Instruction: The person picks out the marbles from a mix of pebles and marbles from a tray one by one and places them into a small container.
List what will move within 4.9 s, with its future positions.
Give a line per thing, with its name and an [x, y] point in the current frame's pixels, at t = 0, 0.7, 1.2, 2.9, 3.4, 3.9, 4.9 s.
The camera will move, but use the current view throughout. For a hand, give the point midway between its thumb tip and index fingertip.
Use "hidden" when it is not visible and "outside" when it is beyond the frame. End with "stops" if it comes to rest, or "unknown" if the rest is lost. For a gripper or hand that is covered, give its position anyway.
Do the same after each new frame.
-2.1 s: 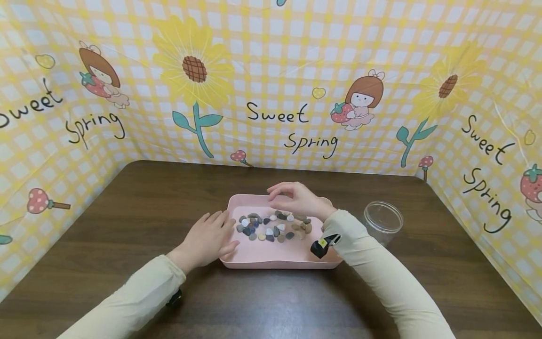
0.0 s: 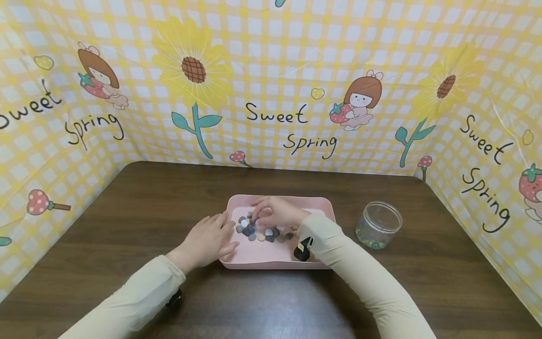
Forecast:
dark blue glass marble: [252, 222] [259, 215] [266, 209] [295, 201] [306, 200] [316, 201] [347, 201]
right hand: [247, 222] [252, 214] [258, 208] [287, 199] [298, 200] [307, 201] [338, 201]

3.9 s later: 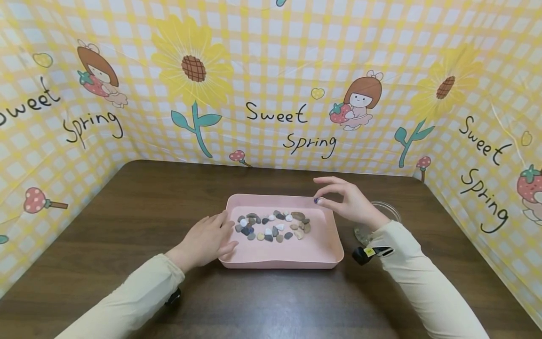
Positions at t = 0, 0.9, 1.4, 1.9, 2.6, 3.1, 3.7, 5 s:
dark blue glass marble: [316, 201] [346, 201] [359, 204] [371, 205] [381, 209] [385, 208] hidden hidden
right hand: [307, 201] [338, 201] [351, 204] [362, 205] [370, 207] [374, 208] [374, 203] [293, 196]

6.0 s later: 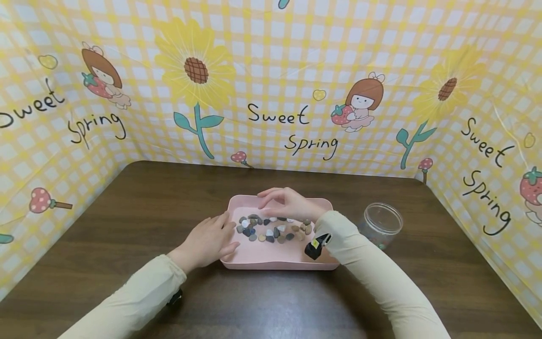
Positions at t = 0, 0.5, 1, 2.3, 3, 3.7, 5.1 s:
dark teal glass marble: [252, 230] [252, 230] [250, 228] [253, 224] [263, 217] [272, 213] [300, 206]
right hand: [253, 210] [247, 219] [244, 228] [248, 221] [256, 215] [263, 210] [291, 204]

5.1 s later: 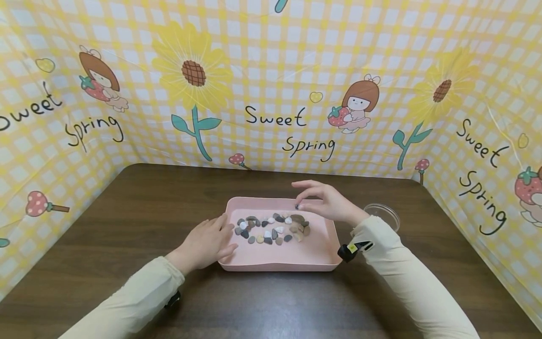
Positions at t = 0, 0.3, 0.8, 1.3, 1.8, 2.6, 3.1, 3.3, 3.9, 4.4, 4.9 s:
dark teal glass marble: [297, 207] [303, 206] [316, 205] [332, 204] [343, 205] [365, 209] [372, 211] [374, 213] hidden hidden hidden
right hand: [289, 205] [294, 205] [307, 204] [323, 203] [335, 204] [356, 209] [363, 213] [364, 215] [363, 218] [351, 206] [313, 199]

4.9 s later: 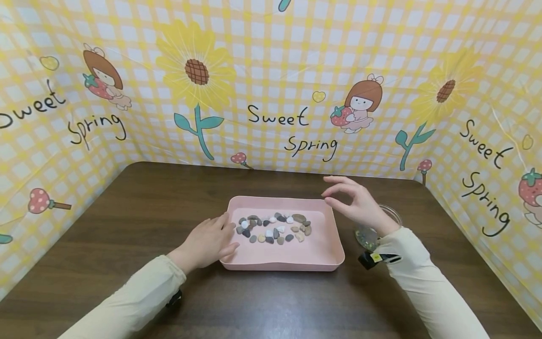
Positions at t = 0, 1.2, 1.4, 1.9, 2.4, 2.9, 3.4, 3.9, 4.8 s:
amber glass marble: hidden hidden hidden hidden [249, 228] [249, 227] [251, 225] [255, 218] [270, 211]
right hand: [315, 199] [260, 206] [256, 209] [249, 221] [243, 226] [243, 228] [245, 224] [249, 219] [261, 212]

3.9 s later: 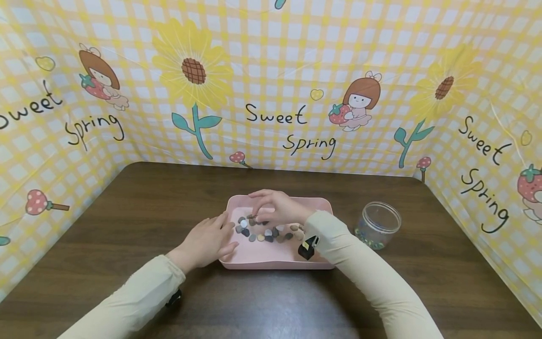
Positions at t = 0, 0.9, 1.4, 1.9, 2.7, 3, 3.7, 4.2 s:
amber glass marble: [254, 218] [269, 210] [279, 208] [289, 206] [308, 208] [314, 208] [330, 210] [344, 209]
right hand: [247, 218] [260, 211] [270, 207] [281, 206] [299, 207] [305, 207] [320, 210] [335, 209]

